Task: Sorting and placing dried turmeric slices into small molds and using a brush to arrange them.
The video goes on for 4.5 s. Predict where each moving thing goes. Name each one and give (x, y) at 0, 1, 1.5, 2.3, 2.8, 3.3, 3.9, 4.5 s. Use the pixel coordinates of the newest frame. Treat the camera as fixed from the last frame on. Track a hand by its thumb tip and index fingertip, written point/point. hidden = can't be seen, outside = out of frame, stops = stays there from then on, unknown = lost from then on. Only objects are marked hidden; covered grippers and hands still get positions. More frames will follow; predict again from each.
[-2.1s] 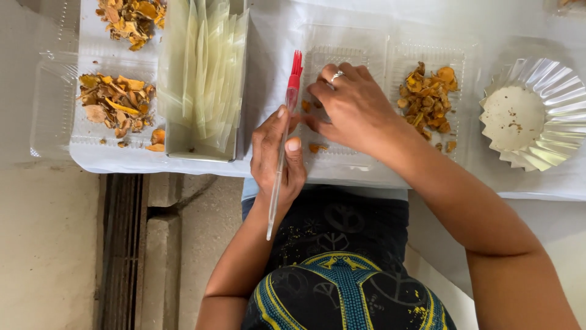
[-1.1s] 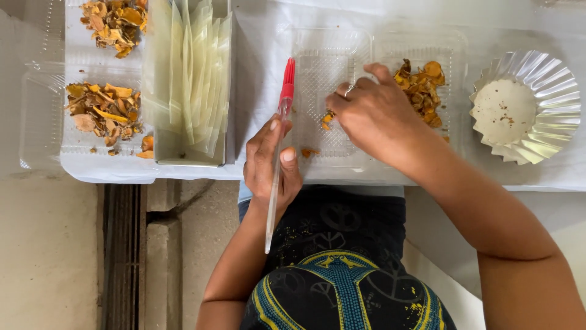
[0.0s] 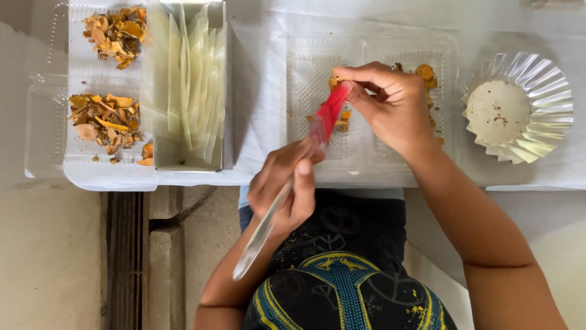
red silicone brush with clear handle: (295, 174) (251, 147) (266, 151) (268, 152) (273, 155) stops
small bunch of dried turmeric bits: (337, 85) (328, 125) (325, 132) (328, 128) (321, 127) (318, 126) (319, 126) hidden
left hand: (304, 167)/(309, 146) (263, 153)/(258, 123) (274, 151)/(272, 123) (276, 151)/(273, 124) stops
right hand: (342, 86)/(337, 70) (326, 140)/(332, 101) (303, 159)/(307, 119) (334, 117)/(335, 96) (357, 126)/(337, 118) (329, 80)/(313, 62) (318, 150)/(323, 91) (324, 129)/(317, 125)

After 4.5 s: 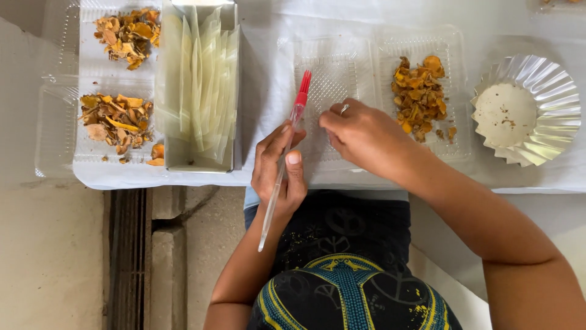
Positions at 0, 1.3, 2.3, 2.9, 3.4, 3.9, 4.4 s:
red silicone brush with clear handle: (285, 156) (299, 159) (289, 145) (284, 146) (283, 146) (279, 147) (277, 145)
small bunch of dried turmeric bits: hidden (368, 103) (349, 140) (338, 128) stops
left hand: (291, 154)/(288, 129) (312, 148)/(321, 134) (301, 135)/(304, 114) (293, 133)/(301, 115) (297, 137)/(300, 116) (290, 138)/(295, 117) (286, 140)/(290, 118)
right hand: (333, 130)/(327, 127) (371, 99)/(375, 89) (356, 149)/(347, 123) (341, 132)/(339, 123) (354, 136)/(363, 132) (348, 149)/(341, 116) (356, 122)/(349, 106)

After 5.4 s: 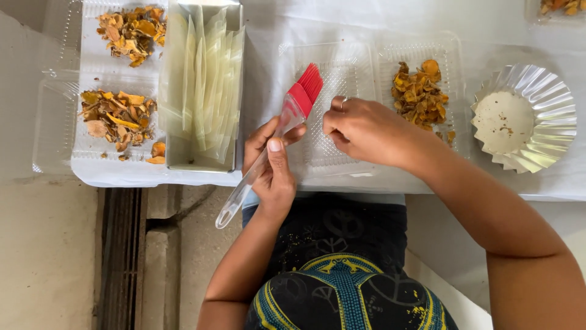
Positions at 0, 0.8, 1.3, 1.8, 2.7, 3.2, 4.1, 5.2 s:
red silicone brush with clear handle: (271, 147) (274, 171) (303, 168) (323, 156) (318, 110) stops
small clear plastic bag: hidden hidden hidden hidden (177, 62) (110, 21) (449, 158) (416, 146)
small bunch of dried turmeric bits: hidden (356, 112) (386, 88) hidden hidden hidden hidden hidden
left hand: (272, 144)/(275, 124) (276, 175)/(285, 148) (310, 156)/(320, 142) (333, 148)/(341, 135) (196, 104)/(185, 82) (93, 81)/(100, 91) (444, 176)/(424, 179) (415, 169)/(405, 149)
right hand: (338, 136)/(335, 133) (352, 109)/(349, 98) (382, 78)/(391, 69) (415, 128)/(419, 119) (340, 171)/(348, 156) (403, 146)/(407, 137) (397, 187)/(467, 132) (378, 175)/(426, 113)

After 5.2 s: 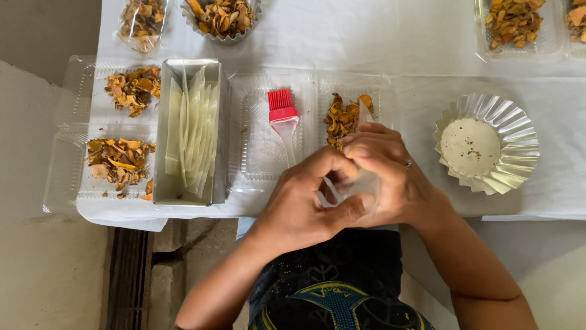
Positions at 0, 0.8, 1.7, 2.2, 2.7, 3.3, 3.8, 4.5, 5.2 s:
small clear plastic bag: (359, 179) (359, 167) (444, 140) (466, 111) (432, 123) (409, 128) (412, 125) (446, 127) (438, 122)
pile of dried turmeric slices: (346, 119) (346, 119) (346, 119) (346, 119) (362, 140) (369, 139) (385, 122) (379, 143) (366, 143)
left hand: (364, 199)/(352, 182) (389, 208)/(369, 180) (337, 158)/(341, 119) (311, 147)/(336, 135) (330, 138)/(352, 130) (334, 128)/(361, 121) (388, 134)/(391, 110) (402, 118)/(417, 85) (324, 141)/(349, 135)
right hand: (330, 206)/(358, 152) (353, 211)/(378, 130) (439, 158)/(419, 126) (455, 148)/(448, 89) (418, 164)/(423, 83) (395, 163)/(393, 94) (391, 164)/(402, 88) (419, 161)/(480, 87) (416, 154)/(447, 84)

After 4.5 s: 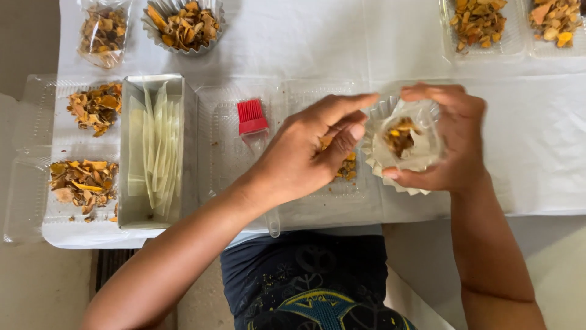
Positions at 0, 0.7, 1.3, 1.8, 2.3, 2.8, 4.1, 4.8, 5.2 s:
small clear plastic bag: (409, 138) (405, 129) (393, 129) (381, 133) (380, 130) (379, 125) (424, 119) (401, 127) (394, 124)
pile of dried turmeric slices: (341, 158) (340, 150) (338, 151) (346, 146) (364, 130) (375, 129) (421, 121) (397, 129) (389, 125)
left hand: (361, 132)/(376, 97) (298, 150)/(324, 142) (329, 145)/(346, 130) (365, 127)/(347, 113) (345, 122)/(360, 118) (362, 106)/(371, 82) (340, 185)/(347, 125) (326, 158)/(341, 157) (336, 143)/(334, 147)
right hand: (387, 171)/(438, 97) (386, 162)/(411, 92) (377, 166)/(385, 91) (365, 173)/(372, 96) (364, 166)/(377, 91) (362, 165)/(379, 90) (397, 153)/(447, 80) (382, 162)/(403, 89) (378, 162)/(392, 87)

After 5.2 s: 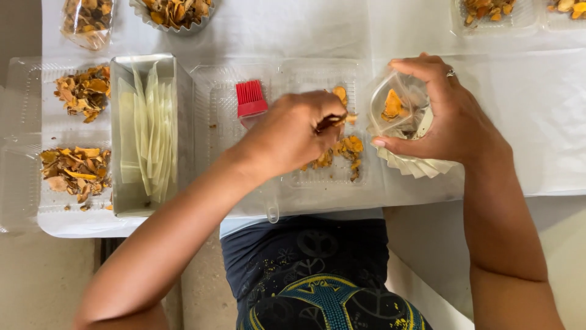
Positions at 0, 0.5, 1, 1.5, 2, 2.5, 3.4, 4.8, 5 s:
small clear plastic bag: (399, 105) (388, 103) (445, 96) (420, 106) (409, 107) (394, 105) (412, 111) (436, 106) (438, 105)
pile of dried turmeric slices: (394, 106) (383, 107) (436, 101) (418, 110) (406, 112) (386, 109) (413, 121) (434, 111) (437, 111)
left hand: (339, 127)/(337, 130) (371, 91)/(342, 93) (334, 145)/(341, 110) (316, 161)/(347, 143) (301, 149)/(321, 153) (352, 110)/(347, 118) (415, 186)/(426, 122) (351, 148)/(351, 135) (347, 161)/(352, 132)
right hand: (382, 146)/(398, 66) (366, 146)/(385, 58) (415, 137)/(481, 52) (395, 137)/(436, 66) (387, 143)/(416, 65) (379, 146)/(395, 63) (386, 137)/(426, 69) (410, 131)/(457, 67) (412, 130)/(461, 65)

